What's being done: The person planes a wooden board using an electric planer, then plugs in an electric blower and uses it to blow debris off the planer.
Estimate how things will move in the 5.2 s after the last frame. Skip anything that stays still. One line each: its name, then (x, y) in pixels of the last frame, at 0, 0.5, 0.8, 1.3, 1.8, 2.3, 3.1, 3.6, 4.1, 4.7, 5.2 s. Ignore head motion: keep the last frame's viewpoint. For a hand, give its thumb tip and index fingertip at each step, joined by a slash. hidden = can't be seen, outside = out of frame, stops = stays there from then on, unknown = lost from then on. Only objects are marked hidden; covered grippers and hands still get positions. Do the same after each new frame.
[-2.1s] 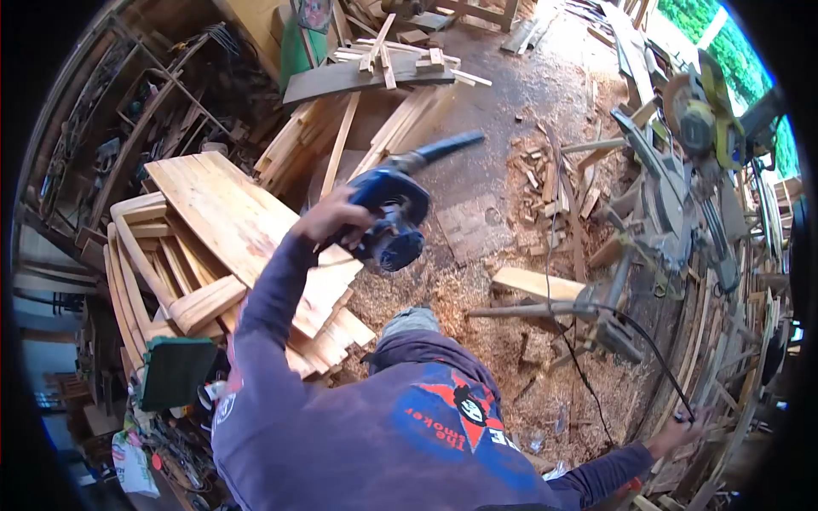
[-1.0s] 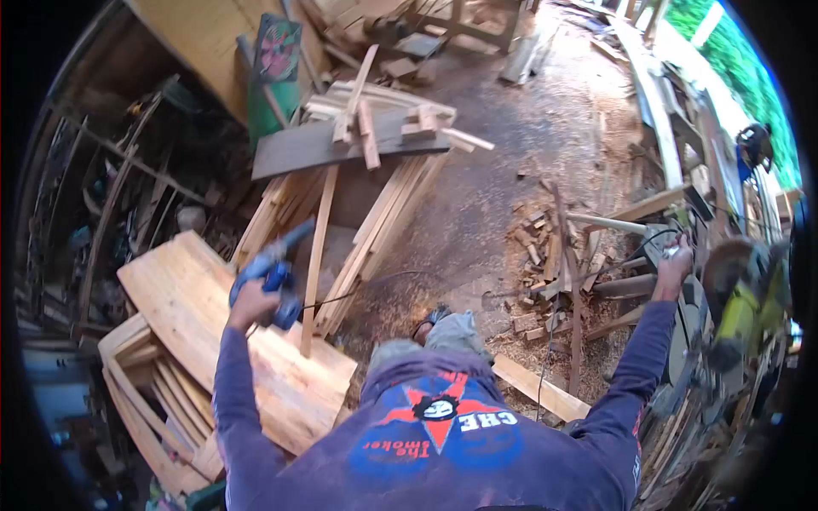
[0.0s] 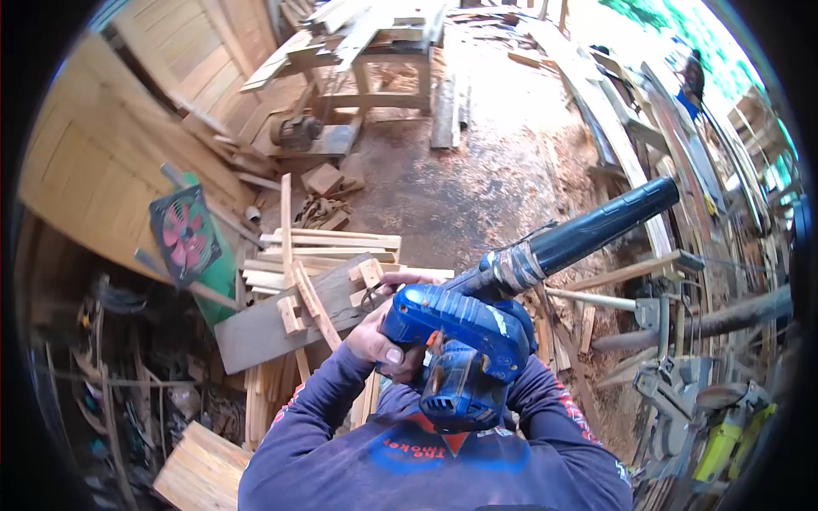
blue electric blower: (463, 335) (532, 252) (552, 191) (608, 167) (595, 156) (547, 142) (629, 139) (597, 163) (587, 172) (618, 161) (585, 193)
black power cord with white plug: (371, 294) (593, 168) (663, 210) (653, 259) (604, 207) (688, 304) (634, 240) (591, 200) (690, 231) (629, 295) (668, 388)
left hand: (399, 350)/(438, 296) (495, 258)/(510, 257) (533, 190)/(538, 190) (587, 156)/(596, 167) (566, 128)/(578, 142) (532, 144)/(532, 147) (602, 124)/(612, 131) (575, 150)/(578, 158) (568, 171)/(571, 179) (594, 141)/(602, 149) (567, 172)/(576, 187)
right hand: (404, 332)/(384, 322) (602, 165)/(595, 151) (664, 225)/(668, 221) (662, 255)/(663, 258) (615, 202)/(610, 200) (695, 292)/(694, 298) (603, 168)/(590, 158) (596, 211)/(577, 203) (683, 227)/(680, 224) (625, 283)/(620, 290) (676, 380)/(670, 382)

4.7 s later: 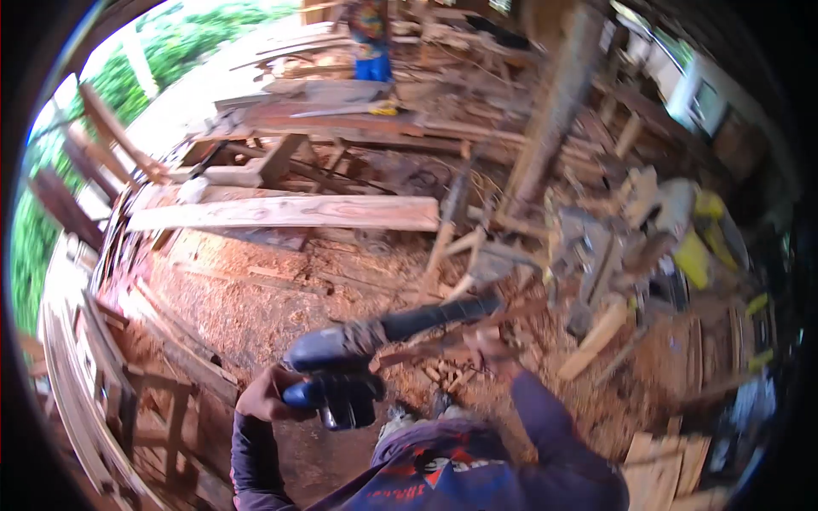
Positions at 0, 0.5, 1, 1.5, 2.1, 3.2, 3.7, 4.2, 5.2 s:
blue electric blower: (335, 370) (358, 393) (333, 330) (334, 360) (298, 379) (219, 298) (244, 203) (256, 194) (259, 192)
black power cord with white plug: (483, 336) (618, 353) (627, 422) (506, 450) (389, 409) (297, 191) (272, 202) (323, 179) (440, 204)
left hand: (306, 416)/(315, 397) (332, 420)/(350, 406) (317, 347)/(316, 352) (313, 396)/(316, 381) (304, 408)/(305, 404) (218, 316)/(222, 309) (245, 212)/(245, 207) (257, 206)/(258, 201) (258, 203)/(257, 195)
right hand: (469, 337)/(474, 347) (613, 334)/(613, 345) (643, 421)/(637, 429) (497, 454)/(503, 455) (372, 420)/(382, 418) (303, 197)/(298, 198) (267, 206)/(270, 207) (314, 176)/(317, 180) (437, 193)/(443, 203)

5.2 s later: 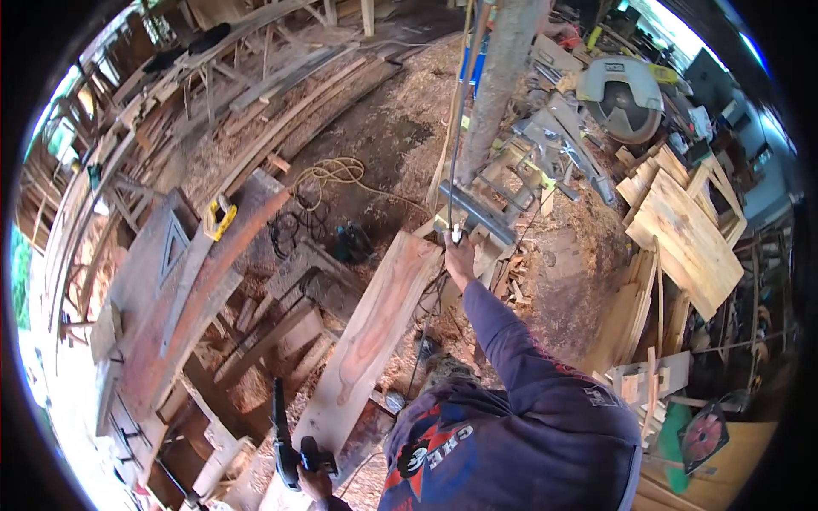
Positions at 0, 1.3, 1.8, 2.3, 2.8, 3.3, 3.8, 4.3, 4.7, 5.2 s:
blue electric blower: (299, 459) (303, 475) (345, 459) (332, 461) (304, 460) (300, 411) (293, 383) hidden hidden hidden
black power cord with white plug: (456, 235) (687, 262) (604, 231) (474, 343) (552, 29) outside outside outside outside outside
left hand: (321, 465)/(302, 462) (319, 461)/(305, 457) (345, 446)/(332, 443) (351, 444)/(335, 441) (345, 433)/(319, 426) (341, 403)/(311, 402) (330, 376)/(301, 379) (284, 268)/(262, 250) outside outside
right hand: (445, 230)/(450, 231) (687, 267)/(691, 267) (606, 229)/(610, 229) (475, 350)/(473, 358) (554, 58)/outside outside outside outside outside outside

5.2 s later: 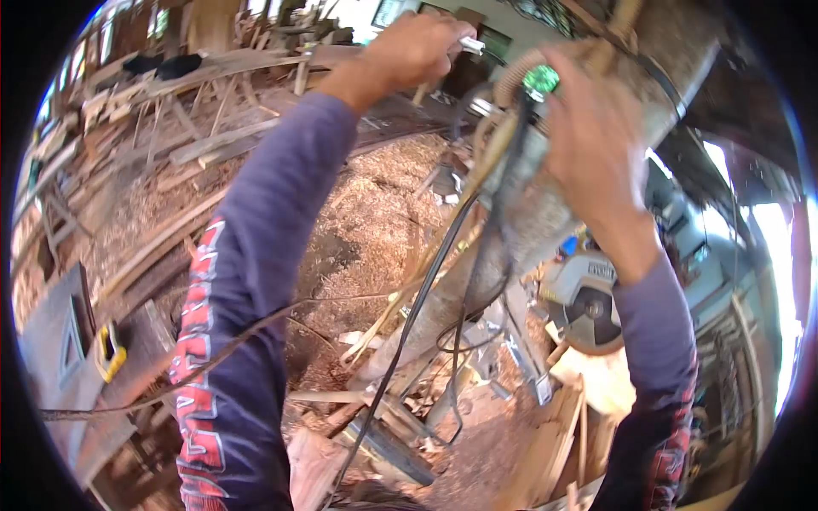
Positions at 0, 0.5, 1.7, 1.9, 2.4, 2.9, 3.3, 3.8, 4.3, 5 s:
blue electric blower: hidden hidden hidden hidden hidden hidden outside outside outside (599, 483)
black power cord with white plug: (470, 45) (490, 116) (514, 131) (517, 133) (515, 138) (495, 137) outside stops
left hand: (453, 50)/(466, 35) (469, 117)/(481, 110) (471, 118)/(479, 112) (471, 125)/(468, 119) (474, 143)/(487, 114) (445, 145)/(457, 136) (246, 335)/(249, 329) outside outside (591, 497)/(577, 491)
right hand: (564, 105)/(551, 51) (585, 126)/(575, 107) (607, 141)/(614, 112) (609, 141)/(613, 112) (606, 139)/(614, 112) (603, 129)/(609, 106) (567, 242)/(576, 220) outside outside (585, 480)/(582, 478)

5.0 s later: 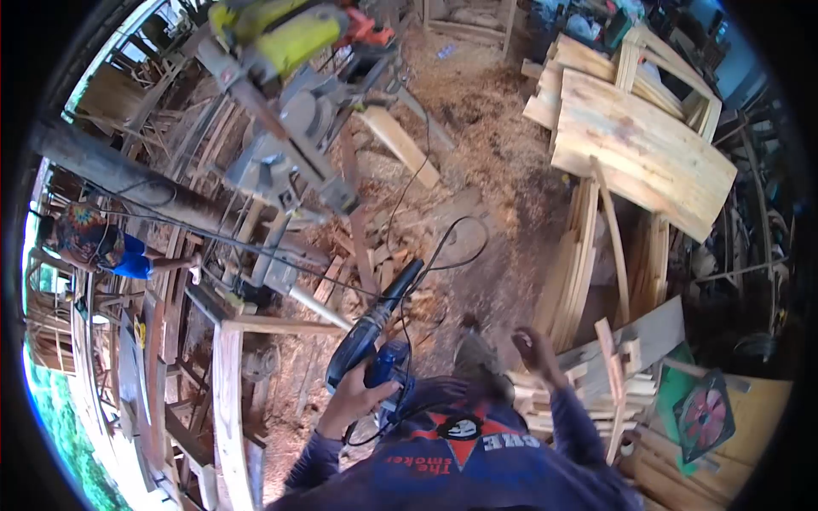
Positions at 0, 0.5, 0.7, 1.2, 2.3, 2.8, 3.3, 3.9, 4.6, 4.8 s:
blue electric blower: (371, 358) (488, 186) (458, 139) (466, 64) outside (504, 16) (524, 32) (495, 35) (488, 19) (468, 10)
black power cord with white plug: (428, 266) (428, 266) (428, 266) (428, 266) (411, 142) (311, 425) (380, 210) (387, 147) (396, 84) (396, 84)
left hand: (397, 383)/(390, 363) (515, 229)/(492, 198) (520, 186)/(509, 167) (422, 104)/(404, 98) (355, 138)/(364, 132) (306, 417)/(304, 411) (396, 189)/(397, 195) (346, 23)/(347, 16) (370, 11)/(363, 12) (366, 16)/(361, 15)
right hand: (510, 338)/(513, 332) (497, 187)/(499, 189) (459, 165)/(465, 150) (502, 81)/(489, 87) outside outside (543, 39)/(539, 42) (508, 58)/(507, 58) (504, 43)/(505, 43) (482, 33)/(486, 34)

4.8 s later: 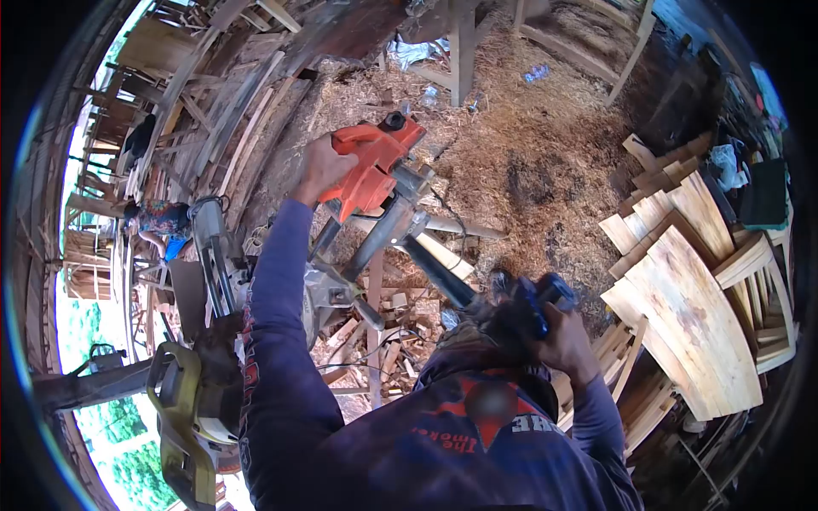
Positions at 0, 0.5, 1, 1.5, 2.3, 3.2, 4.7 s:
blue electric blower: (518, 314) (486, 288) (479, 291) (496, 276) (485, 290) (477, 299) (515, 219)
right hand: (527, 331)/(541, 319) (486, 293)/(502, 287) (480, 296)/(498, 291) (494, 282)/(515, 278) (480, 297)/(500, 294) (473, 306)/(489, 301) (515, 226)/(529, 216)

